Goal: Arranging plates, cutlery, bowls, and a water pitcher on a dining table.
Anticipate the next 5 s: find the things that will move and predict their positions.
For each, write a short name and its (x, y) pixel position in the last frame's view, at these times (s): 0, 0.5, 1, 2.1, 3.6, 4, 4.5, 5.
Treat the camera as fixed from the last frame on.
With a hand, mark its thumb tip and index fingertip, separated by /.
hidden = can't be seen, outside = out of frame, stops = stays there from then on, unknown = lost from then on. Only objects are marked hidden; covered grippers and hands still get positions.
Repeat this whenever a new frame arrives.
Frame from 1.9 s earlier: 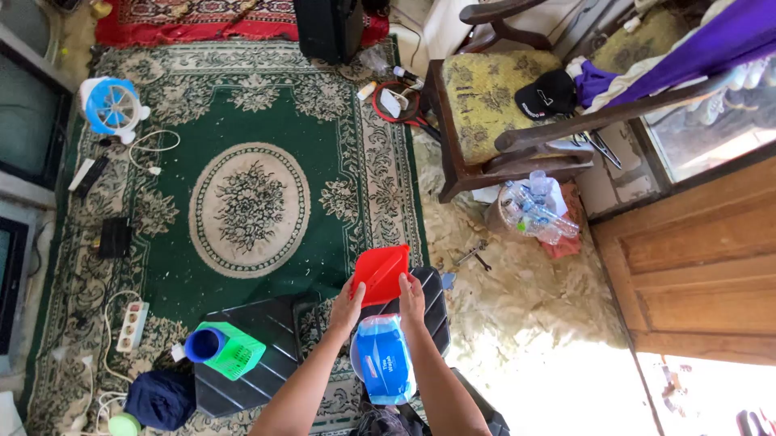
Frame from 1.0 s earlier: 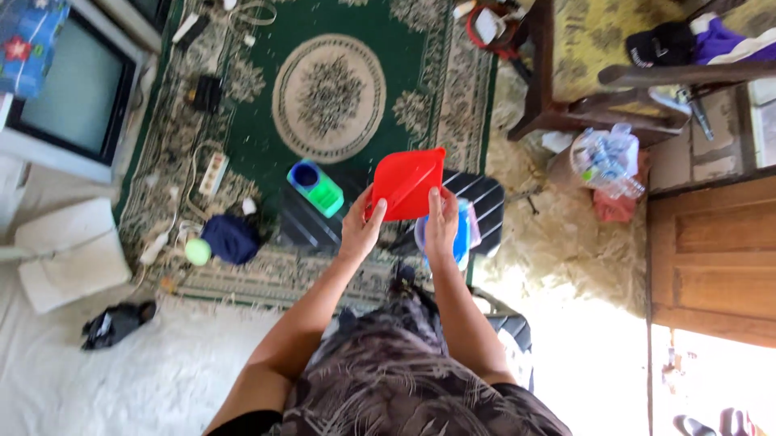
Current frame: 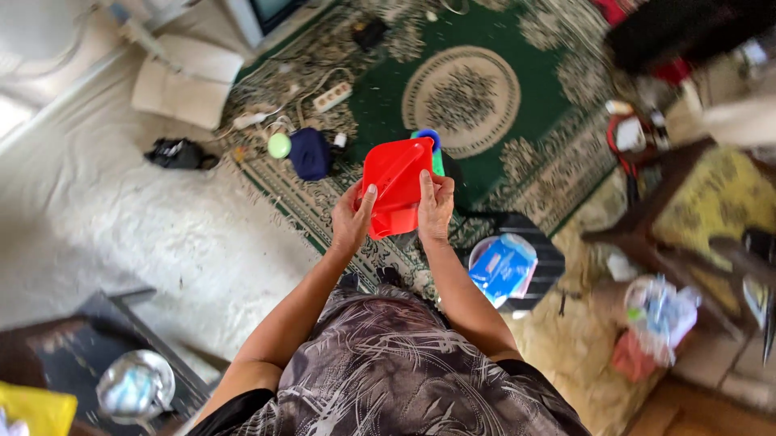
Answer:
red plastic pitcher with lid: (396, 184) (357, 174) (301, 196) (107, 401) outside outside outside outside
left hand: (372, 187)/(365, 179) (334, 189)/(326, 180) (288, 223)/(273, 219) outside/(106, 433) outside outside outside outside
right hand: (427, 174)/(428, 177) (388, 148)/(379, 147) (330, 159)/(317, 163) (98, 353)/(97, 356) outside outside outside outside

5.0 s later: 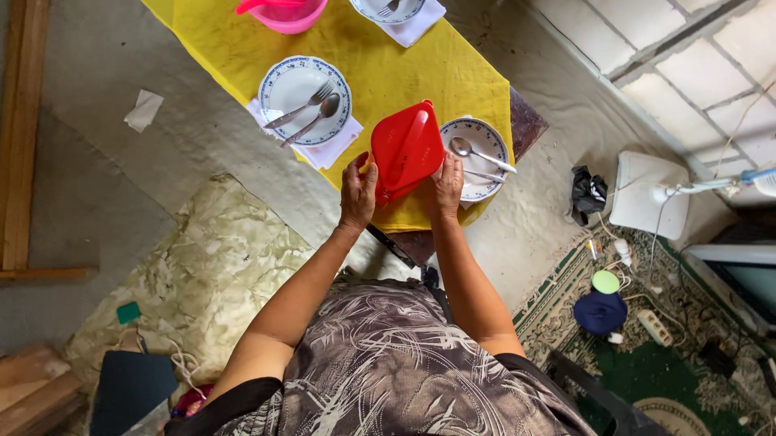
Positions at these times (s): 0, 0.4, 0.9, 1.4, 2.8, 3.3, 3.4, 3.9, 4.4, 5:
red plastic pitcher with lid: (406, 150) (407, 151) (405, 135) (408, 98) (381, 1) (384, 3) (384, 2) (372, 1) (381, 19) (372, 3)
left hand: (373, 167)/(364, 153) (373, 150)/(372, 133) (373, 144)/(368, 126) (375, 111)/(367, 95) outside outside outside (336, 20)/(346, 8) outside outside
right hand: (452, 155)/(441, 149) (449, 168)/(442, 159) (448, 145)/(442, 136) (451, 108)/(441, 104) (424, 44)/(421, 39) (405, 55)/(409, 51) (407, 51)/(405, 46) (423, 33)/(417, 30) (421, 81)/(423, 76) (428, 53)/(414, 53)

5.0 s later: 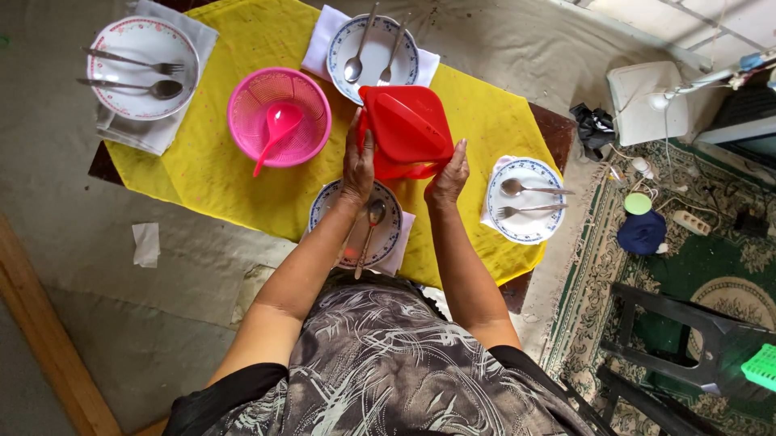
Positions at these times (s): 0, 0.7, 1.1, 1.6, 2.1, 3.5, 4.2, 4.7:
red plastic pitcher with lid: (405, 131) (385, 125) (385, 125) (368, 120) stops
crumpled white tissue: hidden hidden hidden (443, 147) (463, 188) (509, 278) (555, 357) (609, 416)
left hand: (368, 130)/(361, 108) (350, 135)/(338, 114) (349, 138)/(339, 116) (347, 154)/(336, 130) (380, 195)/(367, 171) (487, 240)/(495, 223) (557, 318)/(564, 310) (612, 372)/(615, 367)
right hand: (466, 142)/(447, 141) (446, 121)/(432, 128) (448, 127)/(440, 134) (452, 141)/(452, 141) (473, 185)/(475, 169) (512, 274)/(525, 271) (556, 360)/(570, 361) (623, 431)/(625, 425)

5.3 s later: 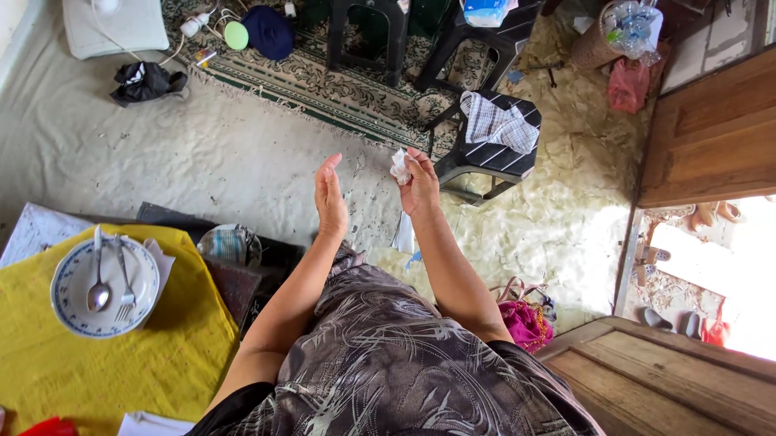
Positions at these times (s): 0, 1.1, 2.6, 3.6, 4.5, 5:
crumpled white tissue: (400, 167) (374, 22) outside outside outside outside
left hand: (329, 170)/(337, 156) outside outside outside outside outside
right hand: (408, 158)/(410, 150) (382, 13)/(386, 5) outside outside outside outside

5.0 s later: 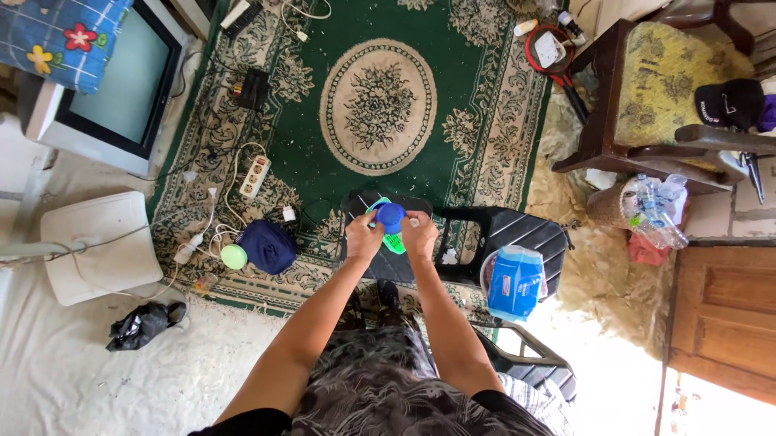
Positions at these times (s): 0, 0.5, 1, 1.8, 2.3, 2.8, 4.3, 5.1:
blue plastic cup: (390, 217) (379, 231) (327, 252) (267, 346) outside outside outside outside
crumpled white tissue: (413, 222) (410, 235) (366, 263) (300, 331) (245, 423) outside outside outside
left hand: (380, 220)/(376, 211) (371, 243)/(361, 221) (315, 264)/(307, 243) (267, 363)/(252, 347) outside outside outside outside
right hand: (405, 217)/(409, 213) (397, 230)/(399, 224) (350, 236)/(341, 239) (271, 318)/(265, 322) (210, 423)/(206, 426) outside outside outside

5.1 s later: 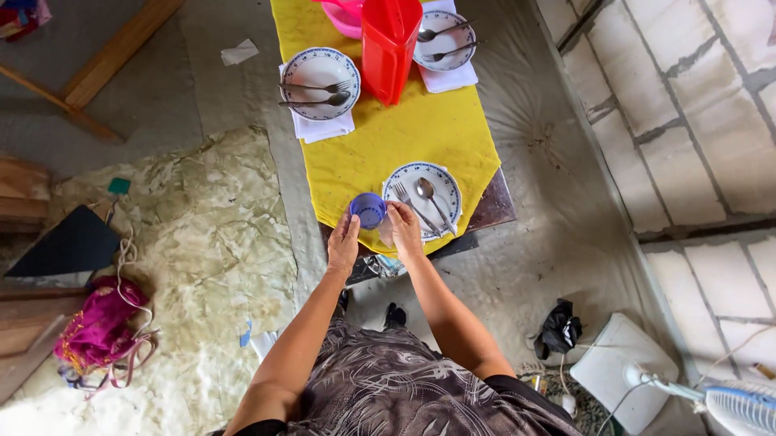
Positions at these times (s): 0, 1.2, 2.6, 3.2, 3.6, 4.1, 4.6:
crumpled white tissue: (387, 231) hidden (434, 241) (431, 310) (444, 360) outside outside
left hand: (356, 217)/(353, 206) (351, 210)/(348, 201) (387, 221)/(390, 206) (406, 268)/(416, 257) (434, 316)/(446, 310) (462, 423)/(476, 420) outside
right hand: (389, 206)/(384, 204) (378, 211)/(377, 205) (436, 241)/(446, 232) (435, 312)/(446, 309) (462, 366)/(463, 363) outside outside

